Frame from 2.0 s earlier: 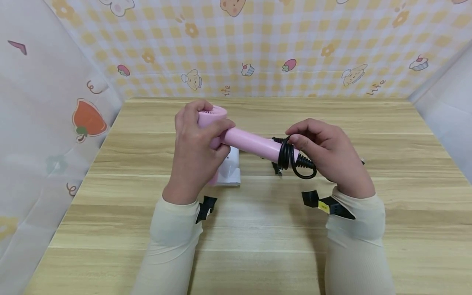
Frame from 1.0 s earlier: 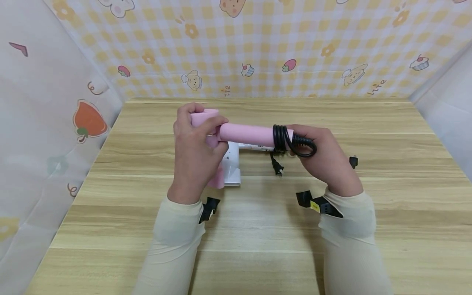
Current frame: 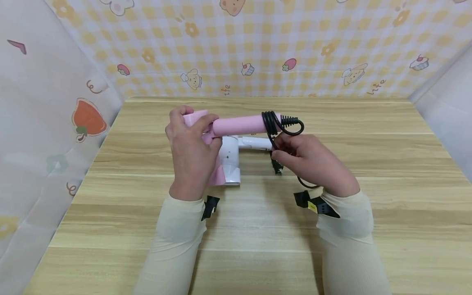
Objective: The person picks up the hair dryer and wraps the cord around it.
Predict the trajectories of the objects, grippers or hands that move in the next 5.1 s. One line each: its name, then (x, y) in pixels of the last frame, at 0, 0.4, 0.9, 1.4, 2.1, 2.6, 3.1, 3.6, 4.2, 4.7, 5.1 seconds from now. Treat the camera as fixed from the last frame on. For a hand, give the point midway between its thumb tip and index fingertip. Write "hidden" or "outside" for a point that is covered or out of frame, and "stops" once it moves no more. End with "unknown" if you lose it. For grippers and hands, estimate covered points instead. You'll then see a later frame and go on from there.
pink hair dryer with black cord: (224, 127) (224, 127) (225, 130) (229, 133) (231, 134) (233, 138) (231, 136) (232, 132) (227, 130) (223, 128) (223, 129)
left hand: (214, 127) (213, 128) (213, 129) (218, 130) (218, 132) (224, 133) (223, 135) (223, 133) (219, 131) (213, 130) (212, 129)
right hand: (271, 154) (272, 160) (274, 154) (276, 147) (280, 138) (282, 136) (282, 138) (282, 146) (273, 150) unknown

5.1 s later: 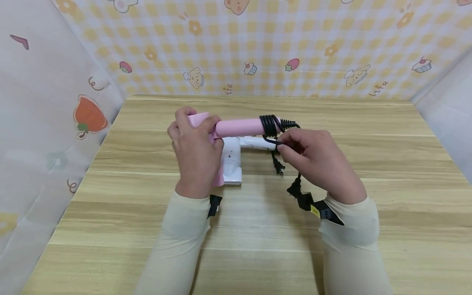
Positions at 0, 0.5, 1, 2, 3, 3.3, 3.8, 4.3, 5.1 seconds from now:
pink hair dryer with black cord: (226, 128) (238, 135) (239, 138) (239, 140) (237, 132) (235, 131) (234, 127) (234, 129) (267, 138)
left hand: (215, 128) (226, 131) (230, 134) (232, 137) (228, 132) (226, 131) (225, 129) (226, 131) (255, 139)
right hand: (277, 150) (283, 137) (287, 133) (289, 139) (284, 144) (284, 147) (274, 143) (275, 151) (306, 158)

